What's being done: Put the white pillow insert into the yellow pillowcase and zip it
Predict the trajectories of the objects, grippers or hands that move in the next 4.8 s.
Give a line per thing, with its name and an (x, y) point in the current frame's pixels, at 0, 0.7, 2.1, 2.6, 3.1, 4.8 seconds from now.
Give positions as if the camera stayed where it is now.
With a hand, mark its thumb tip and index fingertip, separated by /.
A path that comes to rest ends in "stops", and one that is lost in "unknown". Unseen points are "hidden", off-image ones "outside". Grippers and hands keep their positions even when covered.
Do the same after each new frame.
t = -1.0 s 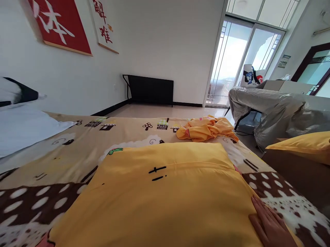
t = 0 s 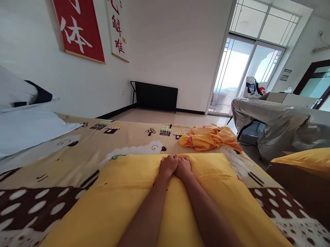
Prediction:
yellow pillow with rabbit print: (173, 200) (173, 200) (168, 204) (165, 120) (176, 233) (166, 240)
left hand: (180, 157)/(176, 159) (147, 158)/(145, 159) (120, 158)/(115, 168) unknown
right hand: (174, 162)/(174, 160) (198, 156)/(197, 156) unknown

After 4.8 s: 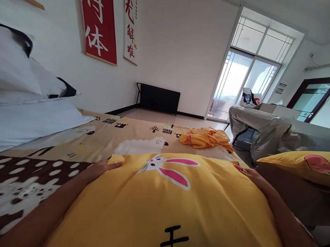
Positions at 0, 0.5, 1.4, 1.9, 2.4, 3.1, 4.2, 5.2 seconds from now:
yellow pillow with rabbit print: (168, 202) (166, 182) (173, 183) stops
right hand: (237, 171)/(240, 177) (226, 150)/(229, 151) (186, 144)/(187, 143) (195, 155)/(196, 152) (221, 168)/(219, 165) (179, 147)/(176, 148) (224, 156)/(224, 160) (214, 182)/(212, 171)

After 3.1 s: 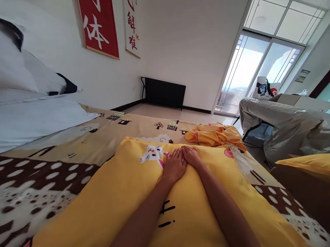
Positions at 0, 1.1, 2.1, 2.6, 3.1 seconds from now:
yellow pillow with rabbit print: (173, 192) (173, 192) (173, 192) (173, 192) (169, 184)
left hand: (185, 158)/(183, 150) (187, 158)/(186, 150) (183, 157)/(184, 149) (146, 152)/(145, 148) (113, 154)/(113, 151)
right hand: (183, 148)/(181, 148) (236, 157)/(235, 161) (225, 190)/(222, 176) (239, 197)/(236, 184) (239, 196)/(236, 186)

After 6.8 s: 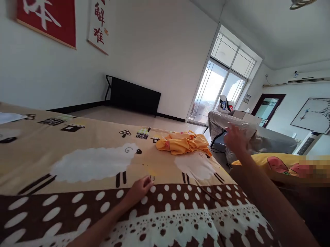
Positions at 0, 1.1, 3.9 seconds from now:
empty yellow pillowcase: (178, 145) (169, 145) (139, 168)
left hand: (154, 181)/(150, 186) (150, 194)/(150, 197) (108, 154)/(105, 159)
right hand: (229, 134)/(227, 130) (166, 141)/(167, 139) (156, 172)/(157, 174)

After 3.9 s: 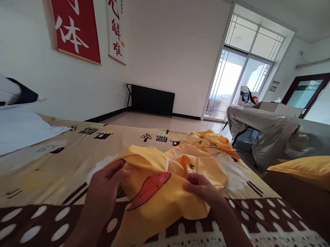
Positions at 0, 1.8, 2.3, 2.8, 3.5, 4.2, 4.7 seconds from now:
empty yellow pillowcase: (168, 189) (193, 193) (183, 200) (180, 198) (171, 204) (165, 200) (162, 200)
left hand: (132, 170)/(130, 175) (163, 210)/(163, 225) (157, 225)/(169, 184) (165, 204)/(164, 217) (143, 178)/(144, 182) unknown
right hand: (185, 187)/(185, 188) (226, 160)/(228, 160) (195, 175)/(196, 175) (187, 199)/(174, 205) (183, 215)/(202, 210) (199, 176)/(200, 177) (193, 180)/(192, 177)

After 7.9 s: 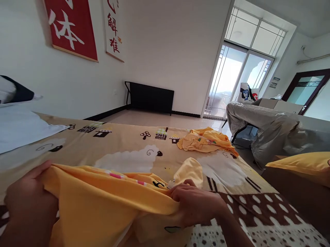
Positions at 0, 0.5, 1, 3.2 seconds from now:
empty yellow pillowcase: (124, 206) (149, 193) (150, 201) (144, 200)
right hand: (179, 222)/(175, 208) (218, 162)/(222, 164) (199, 174)/(201, 176) (197, 176)/(196, 185)

